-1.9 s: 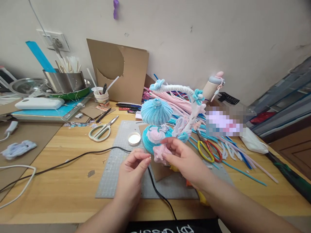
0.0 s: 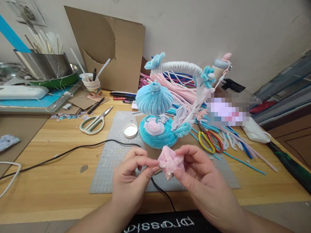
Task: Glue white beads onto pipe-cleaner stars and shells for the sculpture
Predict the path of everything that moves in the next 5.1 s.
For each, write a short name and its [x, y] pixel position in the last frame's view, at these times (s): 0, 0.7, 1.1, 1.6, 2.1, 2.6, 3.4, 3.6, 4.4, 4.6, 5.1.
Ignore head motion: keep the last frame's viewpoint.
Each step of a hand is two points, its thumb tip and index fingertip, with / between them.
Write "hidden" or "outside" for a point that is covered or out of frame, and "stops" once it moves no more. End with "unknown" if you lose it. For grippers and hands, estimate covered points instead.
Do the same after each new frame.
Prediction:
pink pipe-cleaner star: [171, 161] [168, 160] [168, 162] [168, 162] [168, 162] [170, 161] [164, 155] [161, 146] [158, 132] stops
yellow hot glue gun: [206, 184] [206, 184] [206, 184] [206, 184] [206, 184] [206, 184] [206, 184] [206, 184] [206, 184] [204, 170] [200, 167]
left hand: [159, 165]/[159, 165] [158, 161]/[159, 156] [160, 164]/[159, 163] [161, 165]/[160, 161] [159, 165]/[159, 160] [161, 164]/[158, 166] [158, 154]/[153, 149] [158, 148]/[151, 145] [157, 141]/[150, 131] [158, 143]/[155, 134] [131, 128]/[128, 130]
right hand: [174, 167]/[179, 156] [174, 160]/[175, 150] [174, 163]/[175, 152] [175, 163]/[175, 152] [174, 165]/[175, 153] [172, 165]/[176, 154] [168, 146]/[162, 140] [177, 141]/[167, 138] [203, 176]/[203, 181] [192, 173]/[198, 177] [198, 174]/[196, 174]

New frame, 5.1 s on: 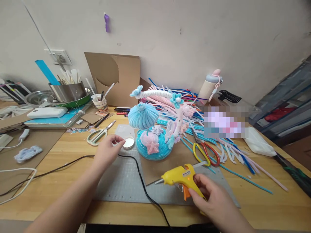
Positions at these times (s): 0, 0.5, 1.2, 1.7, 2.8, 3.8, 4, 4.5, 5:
pink pipe-cleaner star: [153, 145] [152, 146] [163, 173] [162, 174] [152, 149] stops
yellow hot glue gun: [184, 178] [174, 173] [170, 161] [170, 161] [170, 161] [176, 174] [181, 173] stops
left hand: [127, 140]/[125, 142] [153, 153]/[150, 142] [157, 178]/[162, 165] [155, 178]/[160, 166] [150, 153]/[150, 144] [127, 140]/[127, 136] [130, 145]/[131, 137] [128, 146]/[132, 142] unknown
right hand: [188, 186]/[187, 187] [181, 181]/[179, 183] [169, 172]/[161, 168] [166, 173]/[159, 168] [190, 168]/[183, 168] [187, 186]/[181, 179] [191, 189]/[184, 182] stops

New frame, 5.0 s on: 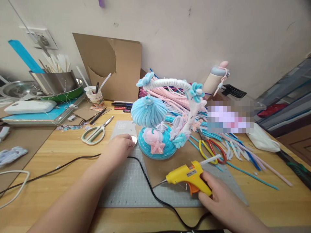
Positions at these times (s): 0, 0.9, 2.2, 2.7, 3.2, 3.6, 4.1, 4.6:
yellow hot glue gun: [189, 175] [188, 175] [216, 179] [204, 187] [202, 170] [230, 172] [244, 177] [243, 178]
right hand: [201, 191]/[192, 183] [201, 190]/[191, 182] [211, 188]/[199, 187] [205, 199]/[190, 196] [203, 175]/[192, 174] [226, 171]/[215, 171] [236, 174]/[222, 174] [235, 173]/[224, 173]

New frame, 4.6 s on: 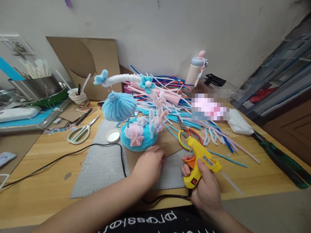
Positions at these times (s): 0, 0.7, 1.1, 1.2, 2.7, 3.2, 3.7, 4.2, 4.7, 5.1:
yellow hot glue gun: [199, 160] [186, 165] [146, 153] [144, 155] [132, 164] [133, 165] [137, 166] stops
small white bead: hidden [135, 164] [114, 159] [113, 160] [110, 166] [109, 166] [109, 166] [109, 166] [109, 166] [112, 163]
left hand: [162, 158]/[165, 160] [138, 163]/[138, 161] [115, 160]/[116, 157] [114, 161]/[115, 157] [111, 168]/[109, 166] [112, 167]/[110, 165] [111, 167]/[109, 165] [111, 168]/[109, 166] [110, 167]/[109, 165] [112, 165]/[111, 164]
right hand: [197, 157]/[190, 158] [186, 171]/[178, 169] [156, 167]/[149, 160] [156, 169]/[149, 160] [143, 175]/[136, 182] [144, 177]/[137, 182] [146, 178]/[142, 184] [147, 180]/[141, 185] [145, 177]/[139, 183] [151, 181]/[142, 177]

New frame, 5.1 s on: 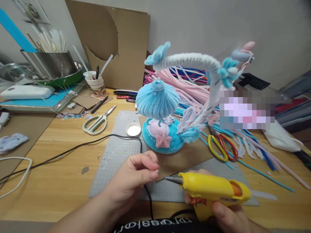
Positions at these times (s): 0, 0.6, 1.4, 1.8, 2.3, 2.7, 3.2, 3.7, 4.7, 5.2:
pink pipe-cleaner star: [163, 140] [163, 140] [160, 139] [167, 159] [170, 171] [168, 167] [168, 169] stops
yellow hot glue gun: [212, 188] [196, 182] [202, 205] stops
small white bead: [157, 171] [150, 146] [149, 157] [147, 167] [161, 173] [158, 169] [160, 172] [160, 173] hidden hidden
left hand: [160, 175]/[154, 171] [153, 149]/[149, 145] [153, 159]/[150, 155] [151, 171]/[147, 169] [160, 175]/[160, 177] [156, 170]/[157, 170] [156, 171]/[161, 171] [156, 171]/[161, 171] [155, 170]/[159, 168] [156, 171]/[159, 173]
right hand: [220, 208]/[193, 194] [200, 185]/[210, 200] [166, 151]/[155, 132] [161, 165]/[158, 149] [173, 182]/[172, 155] [170, 178]/[167, 154] [170, 179]/[165, 157] [170, 179]/[164, 157] [168, 182]/[166, 157] [168, 182]/[165, 156]

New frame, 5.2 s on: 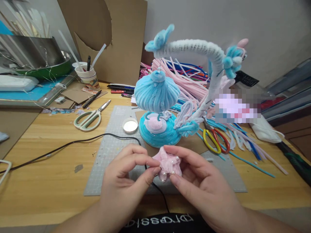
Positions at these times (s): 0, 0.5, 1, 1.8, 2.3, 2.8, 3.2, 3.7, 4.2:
pink pipe-cleaner star: [168, 164] [166, 162] [157, 154] [151, 139] [161, 131] stops
yellow hot glue gun: [202, 195] [202, 195] [202, 195] [192, 177] [211, 178] [207, 172] [201, 170] stops
left hand: [155, 165]/[159, 166] [152, 162]/[152, 150] [160, 149]/[155, 147] [151, 140]/[150, 132] [161, 135]/[159, 127] [134, 130]/[132, 126] [135, 132]/[133, 130] [135, 129]/[135, 125] [135, 127]/[134, 123]
right hand: [168, 175]/[165, 149] [171, 170]/[168, 144] [193, 167]/[189, 151] [191, 184]/[190, 166] [208, 187]/[211, 172] [209, 188]/[197, 170] [204, 184]/[193, 167] stops

